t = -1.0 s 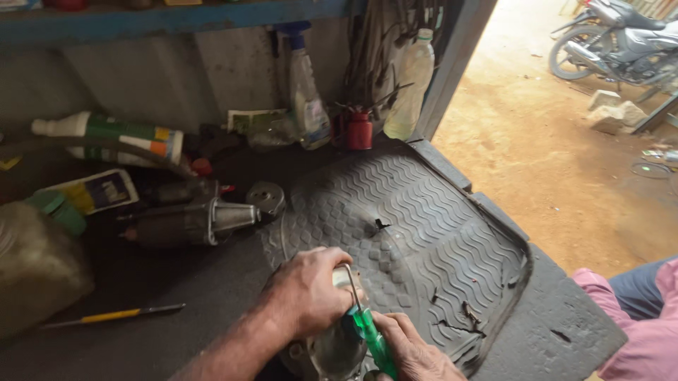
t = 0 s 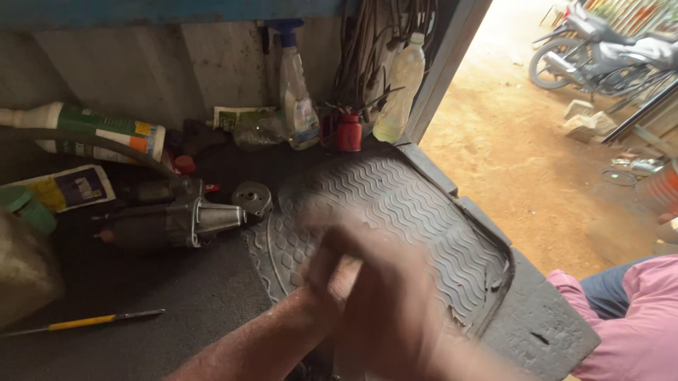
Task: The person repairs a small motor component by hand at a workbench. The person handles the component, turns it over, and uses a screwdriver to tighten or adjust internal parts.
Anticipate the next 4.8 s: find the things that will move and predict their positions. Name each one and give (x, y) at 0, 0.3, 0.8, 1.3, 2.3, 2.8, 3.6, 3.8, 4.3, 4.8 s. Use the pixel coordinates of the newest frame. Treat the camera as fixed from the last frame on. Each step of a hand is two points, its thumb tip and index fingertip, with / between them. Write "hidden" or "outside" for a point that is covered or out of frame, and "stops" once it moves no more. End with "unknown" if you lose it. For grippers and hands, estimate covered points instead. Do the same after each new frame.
round metal motor component: hidden hidden (352, 349) (361, 339) (351, 337) (348, 325) (355, 337) (350, 339) (346, 339) (347, 327)
green-handled bent screwdriver: (376, 330) (389, 327) (405, 344) (408, 337) (395, 218) (385, 324) (405, 330) (404, 321) (401, 220) (385, 322)
left hand: (390, 299)/(380, 295) (383, 308)/(375, 297) (372, 320)/(363, 256) (381, 306)/(382, 260) (365, 310)/(370, 262) (362, 304)/(366, 262) (372, 308)/(373, 260) (363, 312)/(366, 264) (362, 313)/(369, 264) (360, 298)/(367, 259)
right hand: (349, 261)/(328, 244) outside/(308, 370) (377, 325)/(382, 306) (399, 369)/(426, 319) (385, 166)/(378, 166) outside/(349, 374) (397, 374)/(387, 305) (401, 353)/(395, 295) (401, 194)/(387, 187) outside

